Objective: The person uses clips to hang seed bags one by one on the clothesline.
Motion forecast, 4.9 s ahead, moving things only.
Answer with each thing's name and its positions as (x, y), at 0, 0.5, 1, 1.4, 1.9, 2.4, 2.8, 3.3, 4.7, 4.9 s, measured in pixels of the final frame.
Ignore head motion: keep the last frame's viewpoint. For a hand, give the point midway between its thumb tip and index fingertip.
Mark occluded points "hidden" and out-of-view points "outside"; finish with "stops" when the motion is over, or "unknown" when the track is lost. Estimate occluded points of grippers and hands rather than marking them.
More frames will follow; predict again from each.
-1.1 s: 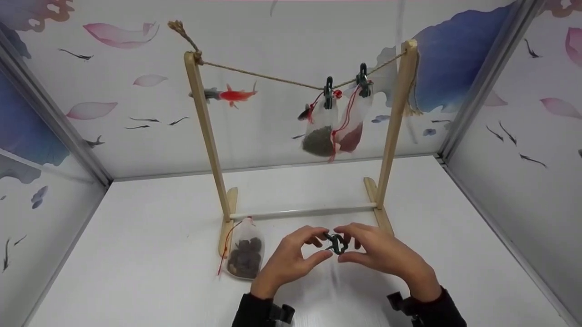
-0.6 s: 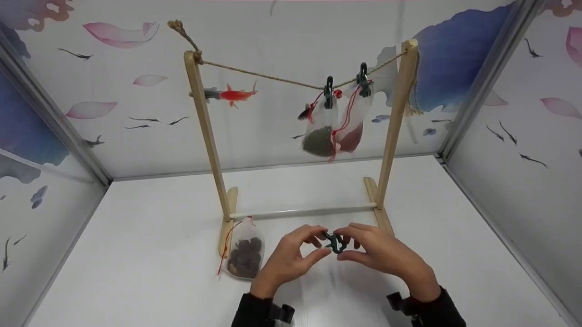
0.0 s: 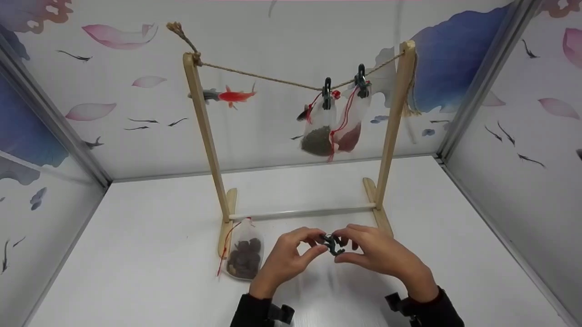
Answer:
dark green plastic clip: (332, 243) (326, 240) (279, 226) (241, 229) (235, 232) (236, 233) (236, 231) (234, 228) (229, 218) (230, 214)
mesh bag of large brown seeds: (244, 253) (244, 253) (244, 253) (244, 253) (244, 253) (243, 257) (243, 259) (243, 257) (258, 228) (262, 216)
left hand: (330, 243) (324, 238) (275, 224) (238, 226) (231, 228) (232, 229) (233, 227) (228, 226) (224, 216) (224, 213)
right hand: (337, 250) (335, 246) (311, 245) (279, 234) (262, 232) (262, 238) (262, 238) (264, 235) (271, 210) (274, 199)

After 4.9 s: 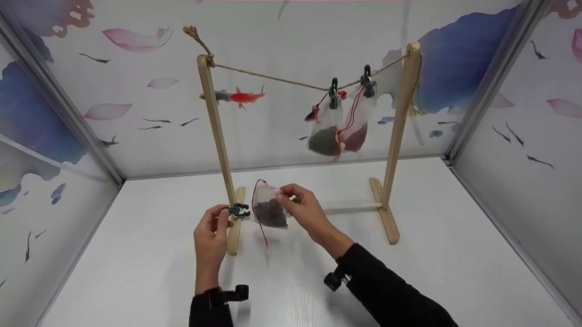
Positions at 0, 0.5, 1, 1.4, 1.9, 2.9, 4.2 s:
dark green plastic clip: (238, 211) (240, 181) (241, 138) (245, 114) (251, 87) (257, 85) (259, 86)
mesh bag of large brown seeds: (270, 207) (269, 184) (262, 156) (258, 140) (261, 124) (266, 119) (261, 126)
left hand: (233, 209) (238, 181) (238, 137) (241, 114) (249, 89) (257, 77) (268, 90)
right hand: (281, 197) (284, 172) (281, 144) (279, 125) (282, 108) (286, 103) (278, 107)

